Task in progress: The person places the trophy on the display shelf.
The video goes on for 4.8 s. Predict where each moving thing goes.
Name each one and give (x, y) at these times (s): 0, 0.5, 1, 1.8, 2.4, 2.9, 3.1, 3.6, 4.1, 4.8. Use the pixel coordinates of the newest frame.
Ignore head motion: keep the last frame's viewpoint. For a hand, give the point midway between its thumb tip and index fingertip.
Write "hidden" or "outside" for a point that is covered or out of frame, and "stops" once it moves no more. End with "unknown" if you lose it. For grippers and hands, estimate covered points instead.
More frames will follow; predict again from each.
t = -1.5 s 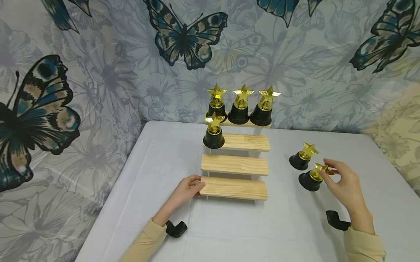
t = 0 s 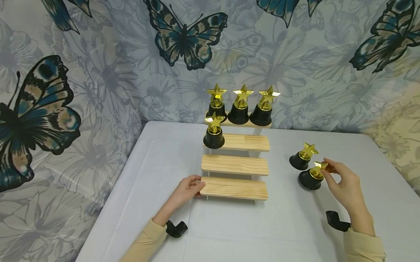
gold star trophy with black base: (314, 175) (311, 166) (302, 153) (280, 135) (261, 133) (247, 132) (244, 132) (239, 133) stops
right hand: (331, 167) (327, 157) (317, 141) (293, 123) (271, 120) (256, 119) (253, 119) (247, 119) stops

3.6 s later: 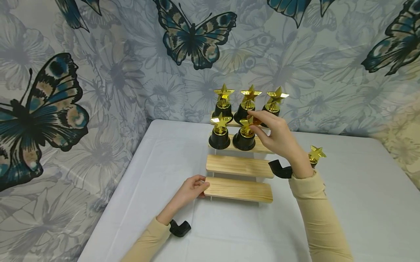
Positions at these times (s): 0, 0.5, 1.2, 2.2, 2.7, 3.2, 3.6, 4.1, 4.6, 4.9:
right hand: (255, 121) (252, 120) (252, 119) (288, 120) (310, 131) (323, 140) (325, 145) (327, 149) stops

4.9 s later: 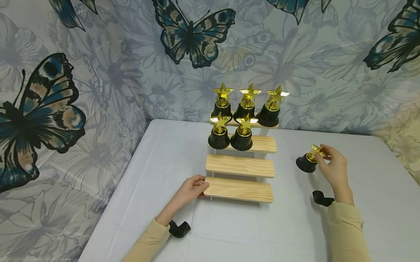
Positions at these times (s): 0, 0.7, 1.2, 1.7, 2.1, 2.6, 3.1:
gold star trophy with black base: (310, 159) (308, 155) (306, 148) (299, 142) (284, 139) (271, 138) (268, 137)
right hand: (326, 150) (326, 145) (324, 136) (317, 128) (301, 125) (285, 124) (281, 122)

